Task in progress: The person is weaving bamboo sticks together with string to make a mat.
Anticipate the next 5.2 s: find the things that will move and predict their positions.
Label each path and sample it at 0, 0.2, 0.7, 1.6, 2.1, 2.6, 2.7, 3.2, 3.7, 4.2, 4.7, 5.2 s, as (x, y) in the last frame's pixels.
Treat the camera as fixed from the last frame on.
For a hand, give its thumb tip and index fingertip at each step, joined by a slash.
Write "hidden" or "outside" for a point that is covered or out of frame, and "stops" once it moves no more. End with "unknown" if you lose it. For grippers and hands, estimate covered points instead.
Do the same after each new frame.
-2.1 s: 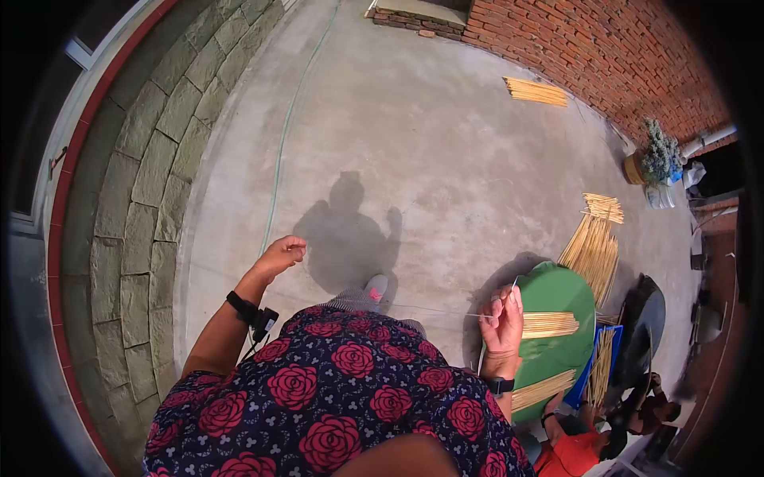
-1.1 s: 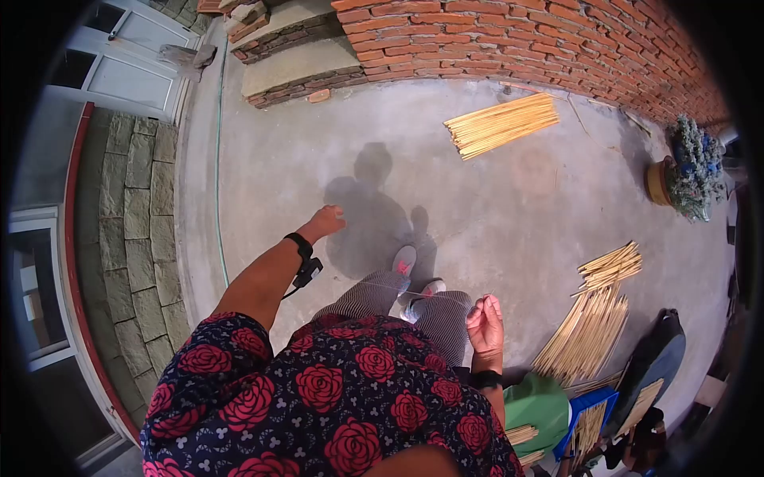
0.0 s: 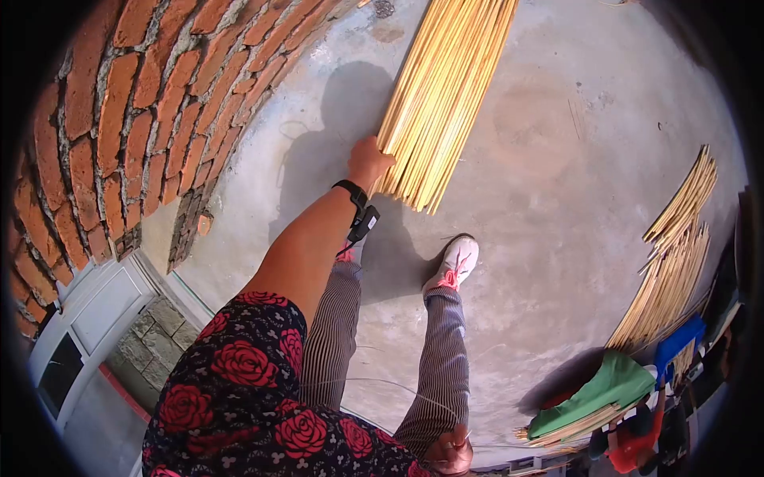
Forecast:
stitched bamboo stick mat: (446, 89) (480, 61) hidden outside outside outside outside outside outside outside outside outside
needle with white string: (451, 427) (445, 442) (371, 464) hidden hidden hidden hidden hidden hidden hidden hidden hidden
left hand: (387, 160)/(371, 140) (376, 167)/(363, 144) outside outside outside outside outside outside outside (528, 449)/(532, 446) (518, 448)/(526, 446) (523, 441)/(534, 438)
right hand: (466, 438)/(459, 440) (450, 455)/(442, 452) (388, 471)/(399, 461) outside outside outside outside outside outside outside outside outside/(474, 475)

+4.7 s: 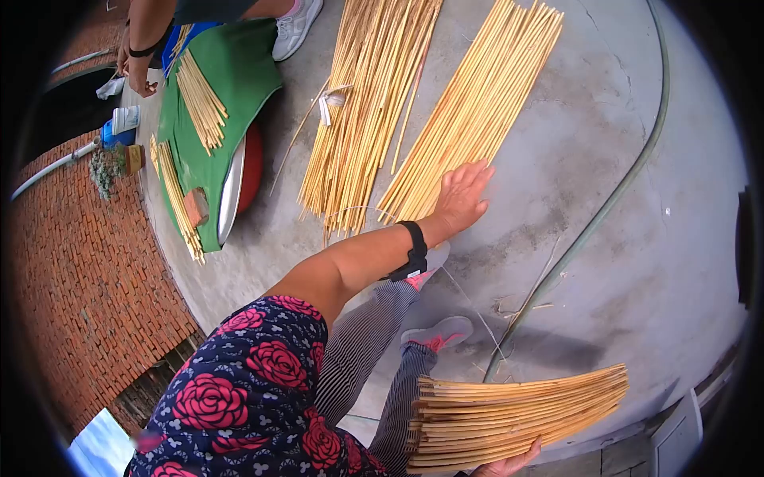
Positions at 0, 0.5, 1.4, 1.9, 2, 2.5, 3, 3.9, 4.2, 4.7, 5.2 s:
bundle of loose cut bamboo sticks: (475, 113) (492, 95) hidden hidden hidden hidden hidden hidden hidden hidden hidden
left hand: (483, 199)/(477, 160) (476, 173)/(452, 129) unknown

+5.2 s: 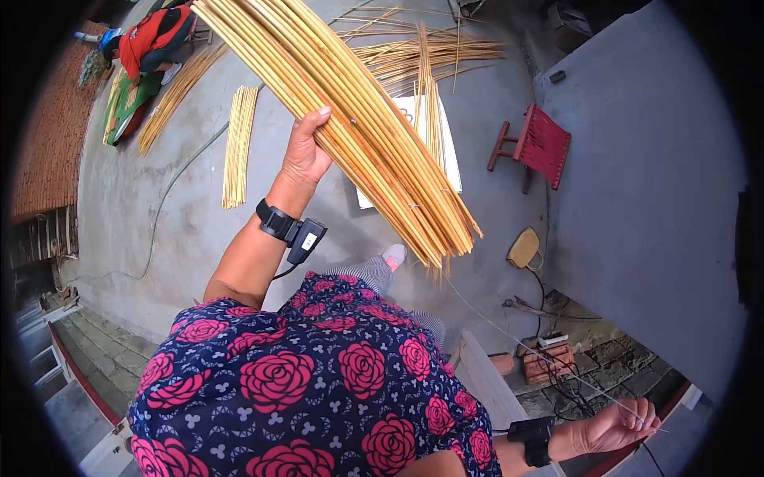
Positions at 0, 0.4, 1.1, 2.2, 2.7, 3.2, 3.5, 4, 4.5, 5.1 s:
stitched bamboo stick mat: (352, 119) (358, 90) (377, 70) (390, 49) (392, 58) (390, 62) (394, 72) (357, 158) (323, 190) (372, 230)
needle with white string: (645, 421) (645, 180) hidden hidden hidden hidden hidden hidden hidden hidden
left hand: (322, 112)/(330, 93) (320, 92)/(325, 71) (303, 61)/(345, 32) (367, 110)/(359, 110) (375, 113)/(368, 112) (374, 119)/(367, 122) (372, 130)/(367, 132) (358, 181)/(356, 177) (333, 197)/(329, 191) (389, 221)/(381, 228)
right hand: (650, 426)/(649, 424) (645, 194)/(643, 179) (502, 97)/(478, 122) (491, 27)/(489, 25) (489, 35)/(487, 33) (484, 38)/(481, 36) (482, 43)/(481, 39) (422, 111)/(412, 99) (399, 155)/(386, 146) (436, 195)/(419, 197)

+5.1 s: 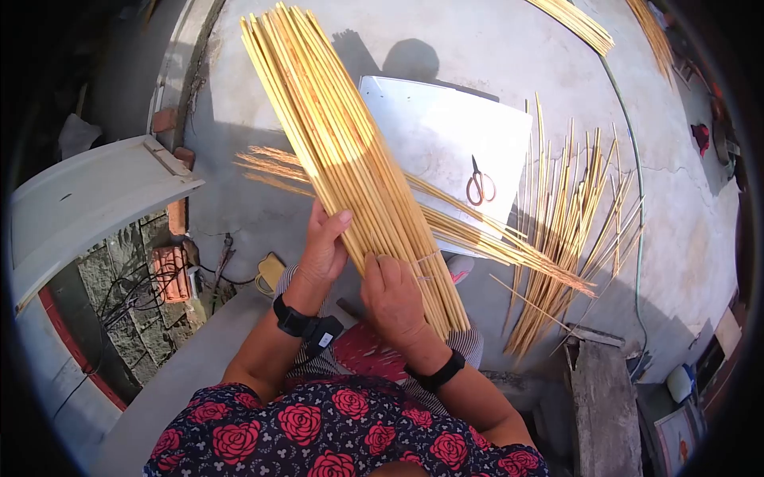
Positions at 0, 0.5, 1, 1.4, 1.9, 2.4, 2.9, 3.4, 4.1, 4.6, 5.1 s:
stitched bamboo stick mat: (352, 173) (352, 163) (356, 198) (322, 209) (312, 206) (302, 202) (312, 222) (301, 219) (299, 220) (339, 182) (400, 160)
bunch of long stalks with tassels: (444, 224) (444, 224) (444, 224) (444, 224) (444, 224) (444, 224) (444, 224) (415, 212) (423, 186) (544, 178) (547, 221)
needle with white string: hidden (390, 240) (421, 275) (566, 279) (498, 190) hidden hidden hidden hidden hidden hidden
left hand: (357, 209)/(354, 184) (342, 196)/(340, 165) (323, 183)/(322, 153) (268, 162)/(269, 146) (260, 174)/(261, 152) (259, 179)/(257, 158) (246, 173)/(250, 157) (234, 178)/(235, 164) (232, 179)/(235, 164) (290, 153)/(288, 141) (400, 131)/(382, 117)
right hand: (378, 278)/(381, 257) (393, 271)/(383, 251) (433, 276)/(432, 265) (564, 294)/(573, 278) (498, 185)/(500, 177) (498, 135)/(504, 132) (481, 191)/(492, 174) (447, 214)/(465, 172) (464, 180)/(469, 172) (557, 213)/(566, 208) (553, 236)/(561, 231)

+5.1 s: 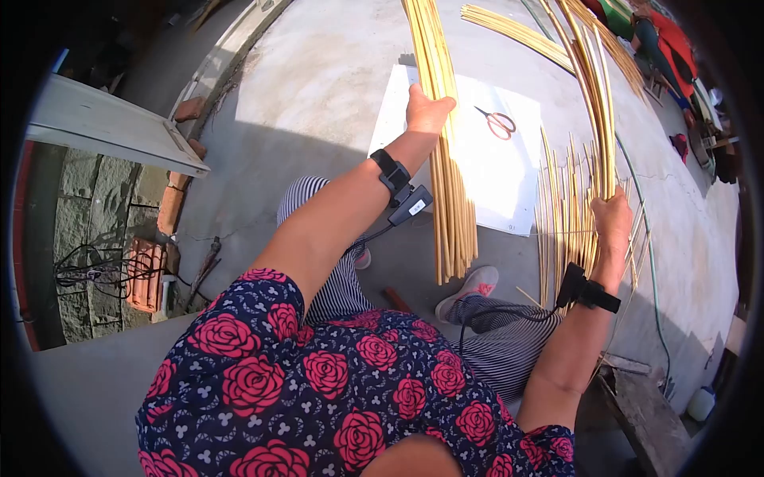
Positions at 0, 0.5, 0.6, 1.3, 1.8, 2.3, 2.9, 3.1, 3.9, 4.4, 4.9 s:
stitched bamboo stick mat: (445, 137) (458, 155) (454, 155) (443, 153) (443, 155) (443, 155) (443, 155) (443, 155) (443, 155) (452, 153) (475, 170)
bunch of long stalks with tassels: (603, 131) (609, 136) (607, 135) (610, 136) (609, 147) (611, 135) (562, 91) (553, 102) (598, 135) (595, 147) (572, 156)
red-handled scissors: (497, 123) (497, 123) (497, 123) (497, 123) (510, 105) (524, 88) (258, 172) (289, 238) hidden hidden hidden
left hand: (450, 101)/(432, 91) (459, 122)/(441, 110) (455, 129)/(435, 113) (433, 117)/(431, 105) (500, 138)/(505, 133) (519, 84)/(517, 76) (253, 175)/(248, 173) (284, 233)/(280, 233) (382, 83)/(382, 86) (465, 159)/(452, 154) (444, 168)/(431, 147)
right hand: (602, 201)/(607, 197) (601, 196)/(607, 193) (600, 196)/(605, 193) (602, 199)/(607, 196) (603, 202)/(609, 199) (600, 197)/(606, 194) (572, 194)/(577, 189) (576, 196)/(584, 191) (586, 199)/(589, 196) (584, 201)/(588, 198) (569, 207)/(572, 207)

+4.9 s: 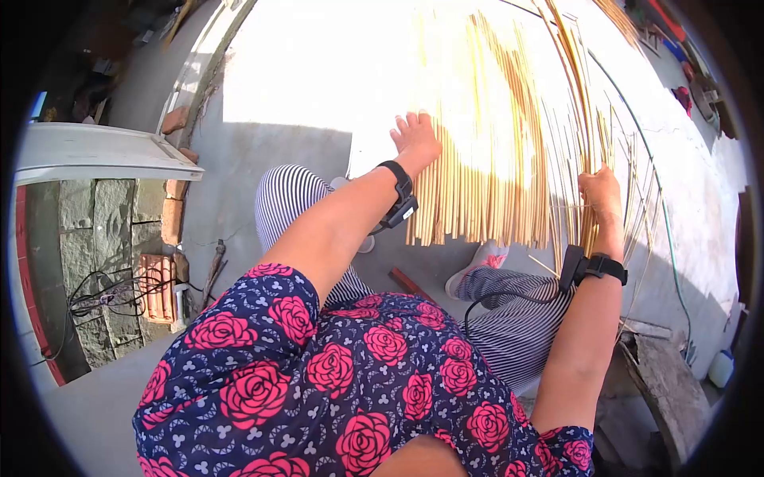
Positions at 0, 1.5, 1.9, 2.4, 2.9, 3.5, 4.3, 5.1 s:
stitched bamboo stick mat: (477, 137) (457, 112) (435, 119) stops
bunch of long stalks with tassels: (585, 119) (545, 87) (454, 86) (447, 81) (457, 78) (456, 92) (458, 88) (451, 103)
left hand: (442, 139)/(426, 117) (447, 133)/(428, 104) (460, 66)/(463, 60) (468, 79)/(470, 78) (402, 28)/(436, 33) (389, 26)/(430, 35) (404, 34)/(427, 37) (358, 22)/(372, 26)
right hand: (585, 177)/(588, 176) (576, 172)/(581, 162) (523, 157)/(526, 141) (510, 166)/(517, 154) (526, 176)/(529, 162) (522, 166)/(517, 172) (516, 157)/(524, 161) (528, 209)/(530, 195)

